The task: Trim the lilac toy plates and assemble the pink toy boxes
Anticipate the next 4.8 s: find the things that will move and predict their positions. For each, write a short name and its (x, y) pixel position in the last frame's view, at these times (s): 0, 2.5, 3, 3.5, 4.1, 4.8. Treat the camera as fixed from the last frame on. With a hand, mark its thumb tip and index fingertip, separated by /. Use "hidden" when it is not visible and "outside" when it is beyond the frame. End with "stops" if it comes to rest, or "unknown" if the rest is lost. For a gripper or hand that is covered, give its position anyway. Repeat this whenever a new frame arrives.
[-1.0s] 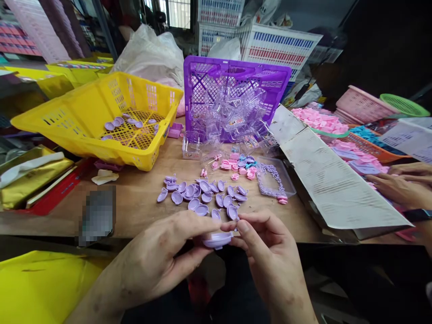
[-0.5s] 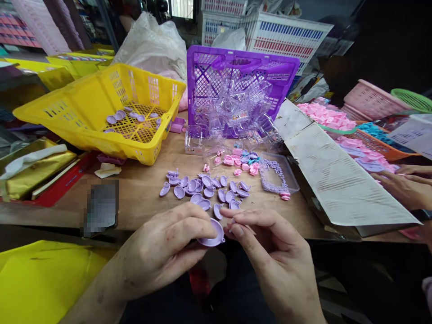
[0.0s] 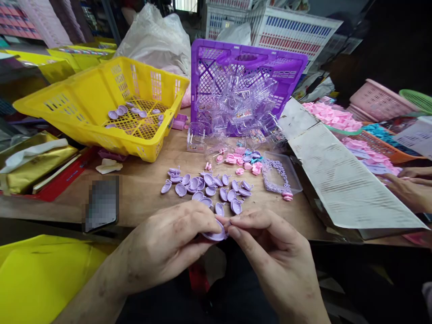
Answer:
lilac toy plate: hidden hidden hidden (177, 112) (234, 214) (222, 227)

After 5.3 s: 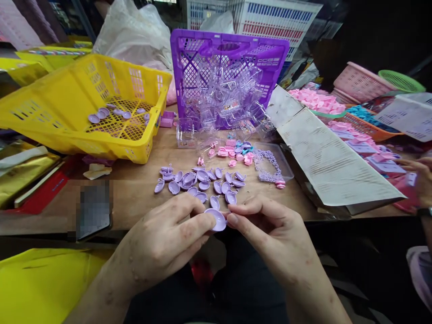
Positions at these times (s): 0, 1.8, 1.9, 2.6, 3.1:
lilac toy plate: hidden hidden (145, 62) (218, 245) (207, 240)
right hand: (224, 217)/(229, 214) (280, 144)/(277, 150) (288, 141)/(281, 147) (229, 239)/(228, 236) (216, 242)/(211, 243)

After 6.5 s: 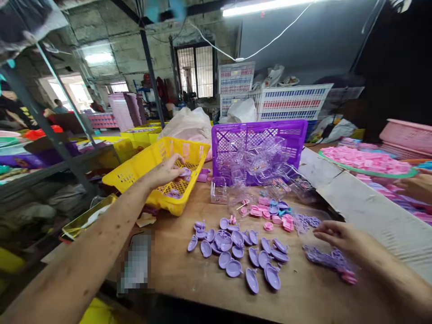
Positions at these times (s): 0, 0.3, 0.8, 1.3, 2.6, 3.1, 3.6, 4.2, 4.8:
lilac toy plate: (184, 172) (200, 198) (259, 291) (264, 304) (263, 307) (266, 307) (257, 292) (249, 279) (245, 271)
left hand: (190, 173)/(187, 172) (246, 248)/(250, 246) (252, 296)/(265, 303) (250, 308)/(261, 317) (247, 307)/(258, 317) (257, 309)/(265, 316) (248, 302)/(258, 305) (242, 283)/(255, 282) (244, 282)/(248, 280)
right hand: (311, 233)/(320, 239) (286, 245)/(287, 249) (277, 280)/(275, 267) (269, 295)/(274, 295) (269, 302)/(275, 305) (275, 307)/(277, 296) (282, 295)/(265, 279) (255, 273)/(256, 282) (264, 282)/(256, 278)

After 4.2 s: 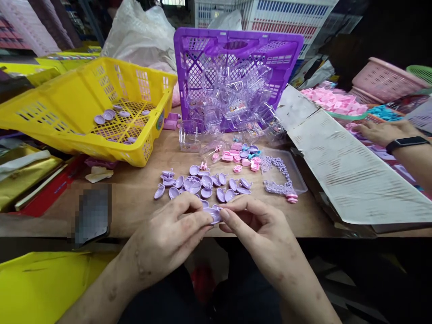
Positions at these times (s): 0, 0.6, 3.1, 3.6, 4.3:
lilac toy plate: (212, 215) (207, 210) (192, 185) stops
lilac toy plate: hidden hidden (169, 154) (210, 228) (204, 264)
left hand: (202, 222)/(215, 219) (202, 223)/(206, 221) (173, 147)/(175, 146) (216, 240)/(222, 225) (203, 273)/(207, 273)
right hand: (217, 211)/(218, 218) (224, 222)/(214, 219) (278, 177)/(270, 170) (229, 228)/(215, 226) (220, 254)/(221, 245)

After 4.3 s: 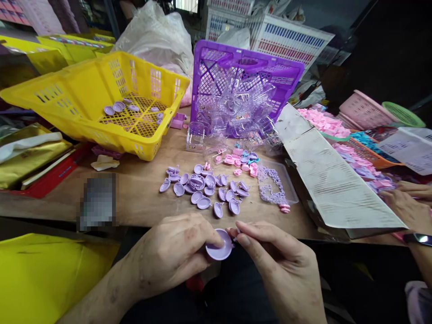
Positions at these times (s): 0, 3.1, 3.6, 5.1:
lilac toy plate: hidden (157, 98) (219, 183) (229, 203)
left hand: (217, 252)/(221, 251) (153, 92)/(153, 97) (216, 185)/(224, 182) (225, 207)/(229, 203)
right hand: (235, 235)/(238, 227) (270, 175)/(268, 177) (264, 181)/(264, 175) (271, 182)/(263, 182)

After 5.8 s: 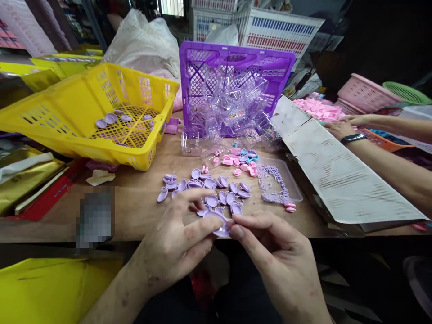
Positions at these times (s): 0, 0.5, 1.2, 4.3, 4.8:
lilac toy plate: (217, 224) (218, 230) (220, 238) hidden hidden
left hand: (205, 227)/(221, 222) (212, 240)/(222, 237) (215, 244)/(222, 243) unknown
right hand: (228, 229)/(231, 226) (234, 224)/(236, 220) (226, 234)/(229, 232) (280, 179)/(277, 175) (244, 223)/(251, 221)

